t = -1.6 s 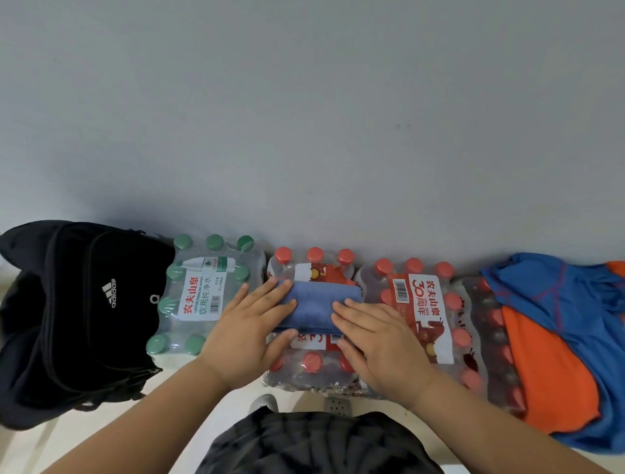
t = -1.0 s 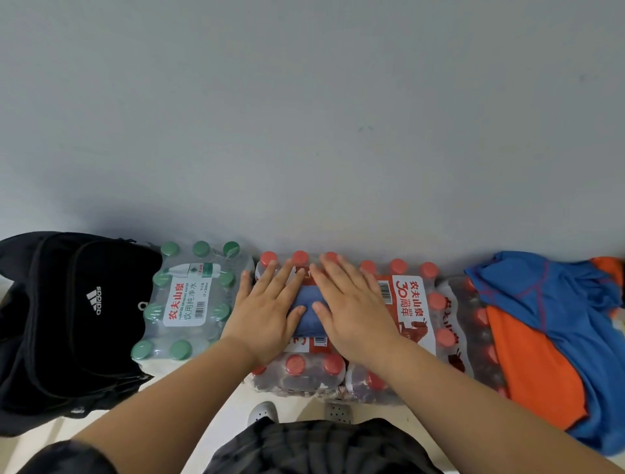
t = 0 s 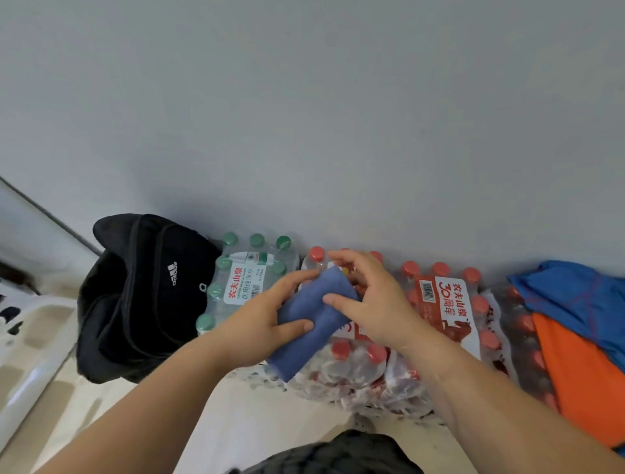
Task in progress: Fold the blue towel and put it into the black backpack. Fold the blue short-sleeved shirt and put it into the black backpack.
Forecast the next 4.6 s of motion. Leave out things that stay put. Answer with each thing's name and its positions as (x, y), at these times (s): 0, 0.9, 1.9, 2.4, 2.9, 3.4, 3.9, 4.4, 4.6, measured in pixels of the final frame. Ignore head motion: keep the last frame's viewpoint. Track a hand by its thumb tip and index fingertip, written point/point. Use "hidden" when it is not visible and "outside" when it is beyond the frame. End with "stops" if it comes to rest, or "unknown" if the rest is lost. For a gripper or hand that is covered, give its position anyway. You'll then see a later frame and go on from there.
blue towel: (312, 322) outside (146, 263) (144, 260) (140, 265) (129, 272) (129, 272) hidden hidden
left hand: (310, 320)/(318, 272) outside (138, 273)/(154, 252) (141, 278)/(160, 262) (140, 283)/(159, 260) (71, 257)/(93, 234) (227, 336)/(246, 287) (444, 390)/(454, 336) (504, 363)/(518, 318)
right hand: (328, 296)/(328, 255) (64, 317)/(92, 284) (110, 311)/(156, 233) (109, 309)/(159, 233) (110, 309)/(155, 234) (109, 281)/(137, 250) (296, 381)/(320, 340) (533, 455)/(563, 429) (590, 443)/outside

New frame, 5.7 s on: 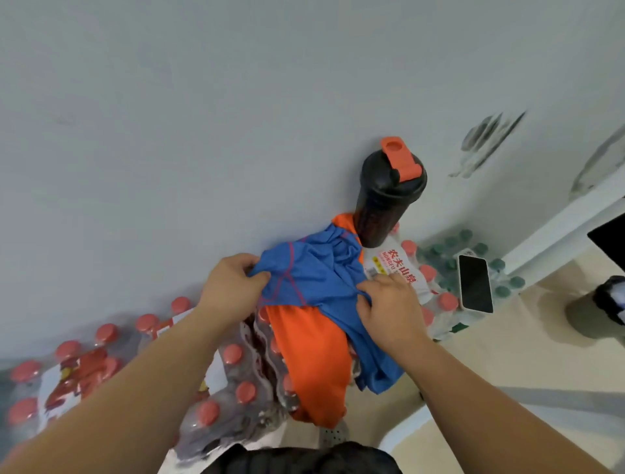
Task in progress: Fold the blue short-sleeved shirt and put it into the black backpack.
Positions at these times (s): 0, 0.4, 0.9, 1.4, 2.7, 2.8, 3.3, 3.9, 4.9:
blue short-sleeved shirt: (327, 283) (265, 309) (225, 382) (221, 388) (184, 416) (173, 425) outside (139, 459) (177, 388)
left hand: (262, 275)/(270, 275) (164, 323)/(178, 324) (68, 410)/(54, 425) (56, 426)/(64, 416) outside outside outside outside outside
right hand: (363, 297)/(362, 296) (280, 352)/(286, 361) (220, 400)/(225, 369) (240, 349)/(245, 324) (189, 350)/(215, 366) (172, 365)/(194, 390) outside (164, 423)/(165, 427) (179, 298)/(187, 273)

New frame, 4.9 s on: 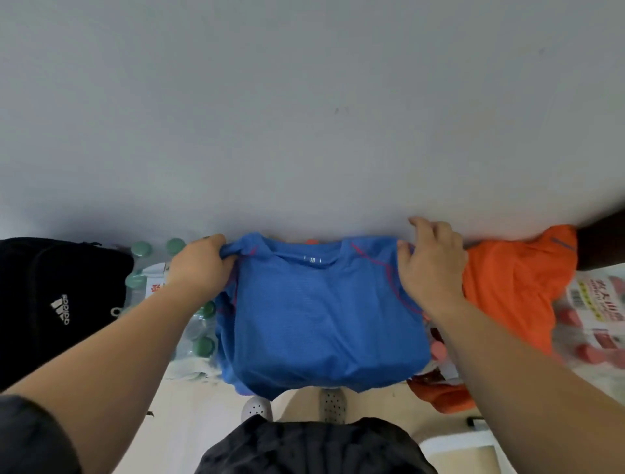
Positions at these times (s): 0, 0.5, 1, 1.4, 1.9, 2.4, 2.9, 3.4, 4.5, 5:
blue short-sleeved shirt: (320, 318) (316, 314) (327, 312) (325, 305) (330, 307) (330, 307) (330, 308) (326, 311) (320, 309) (310, 309)
left hand: (231, 251)/(219, 259) (232, 235)/(218, 239) (349, 309)/(345, 273) (393, 307)/(385, 263) (393, 306)/(385, 262) (393, 307)/(386, 262) (393, 306)/(386, 261) (370, 310)/(358, 262) (202, 265)/(178, 255) (186, 253)/(177, 256)
right hand: (401, 245)/(412, 225) (370, 285)/(387, 251) (389, 283)/(397, 250) (425, 259)/(430, 247) (427, 250)/(434, 255) (438, 272)/(428, 231) (442, 270)/(433, 235) (391, 264)/(382, 238) (254, 308)/(262, 264) (253, 299)/(267, 257)

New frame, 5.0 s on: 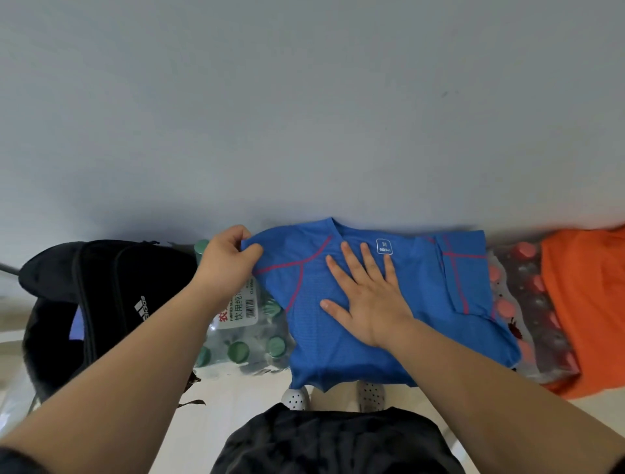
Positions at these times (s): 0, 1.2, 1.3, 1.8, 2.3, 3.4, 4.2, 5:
blue short-sleeved shirt: (386, 308) (395, 312) (397, 312) (401, 312) (396, 310) (407, 292) (400, 333) (405, 304)
left hand: (254, 252)/(248, 256) (295, 259)/(290, 248) (305, 253)/(305, 239) (322, 233)/(321, 224) (322, 252)/(308, 232) (288, 177)/(288, 181) (331, 292)/(320, 285) (313, 214)/(311, 209)
right hand: (324, 298)/(332, 254) (330, 295)/(333, 254) (340, 290)/(343, 251) (464, 242)/(462, 235) (458, 241)/(467, 239) (527, 170)/(529, 171) (476, 271)/(468, 261) (493, 224)/(502, 221)

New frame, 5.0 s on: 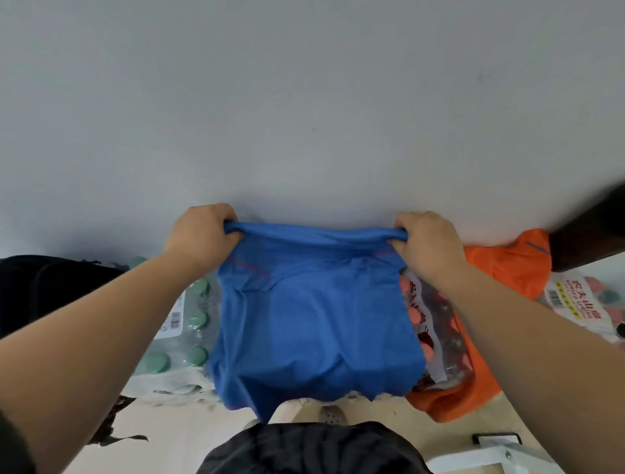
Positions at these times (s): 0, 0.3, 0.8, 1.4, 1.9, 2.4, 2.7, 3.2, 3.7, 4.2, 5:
blue short-sleeved shirt: (317, 311) (319, 303) (318, 338) (318, 339) (319, 308) (322, 316) (320, 318) (321, 320) (321, 290) (323, 301) (324, 306)
left hand: (234, 230)/(233, 226) (234, 215)/(230, 213) (234, 330)/(229, 327) (255, 298)/(256, 280) (249, 239)/(239, 239) (230, 310)/(230, 302) (247, 293)/(231, 298) (256, 287)/(252, 278) (250, 259)/(256, 254) (264, 333)/(248, 326) (253, 322)/(238, 287)
right hand: (393, 239)/(400, 236) (399, 221)/(410, 221) (397, 327)/(398, 315) (373, 298)/(373, 276) (382, 233)/(390, 230) (394, 301)/(396, 290) (371, 283)/(382, 282) (372, 277)/(374, 269) (382, 247)/(387, 242) (379, 333)/(397, 318) (344, 305)/(358, 268)

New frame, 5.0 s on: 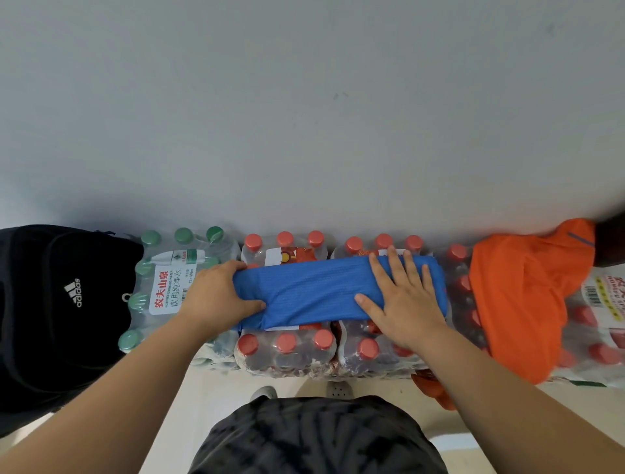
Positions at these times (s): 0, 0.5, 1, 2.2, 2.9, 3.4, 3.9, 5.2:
blue short-sleeved shirt: (337, 291) (335, 293) (328, 288) (396, 284) (399, 290) (387, 289) (384, 292) (420, 287)
left hand: (263, 303)/(249, 267) (246, 314)/(258, 276) (234, 283)/(250, 275) (382, 271)/(398, 249) (404, 299)/(397, 265) (372, 281)/(334, 249) (359, 299)/(352, 247) (434, 324)/(424, 274)
right hand: (358, 292)/(375, 252) (331, 304)/(338, 264) (324, 304)/(336, 267) (413, 297)/(411, 276) (411, 322)/(409, 273) (397, 326)/(394, 283) (394, 326)/(389, 281) (451, 311)/(451, 309)

